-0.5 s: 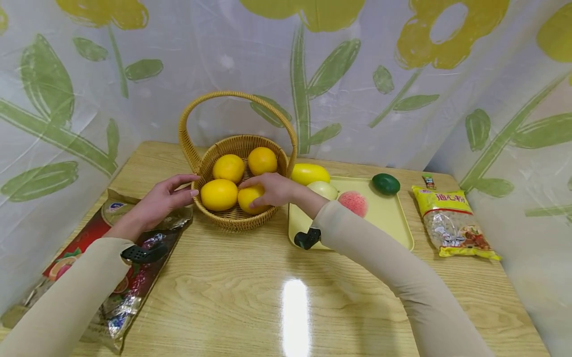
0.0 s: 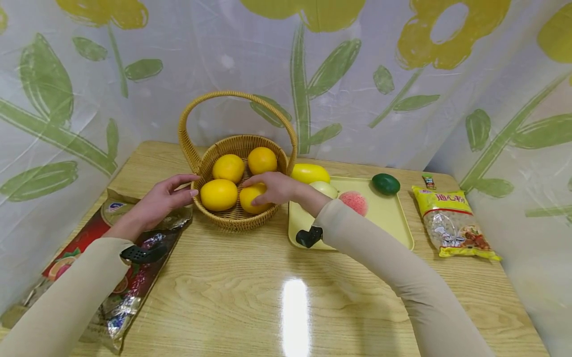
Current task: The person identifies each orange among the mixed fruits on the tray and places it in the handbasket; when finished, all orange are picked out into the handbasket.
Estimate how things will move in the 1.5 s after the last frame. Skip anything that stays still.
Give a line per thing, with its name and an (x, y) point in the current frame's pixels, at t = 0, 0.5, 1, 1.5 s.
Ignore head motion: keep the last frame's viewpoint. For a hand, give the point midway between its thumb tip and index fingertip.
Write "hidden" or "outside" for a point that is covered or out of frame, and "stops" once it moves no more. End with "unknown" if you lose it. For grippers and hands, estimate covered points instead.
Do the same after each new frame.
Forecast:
right hand: (242, 194) (242, 194) (247, 193) (253, 197)

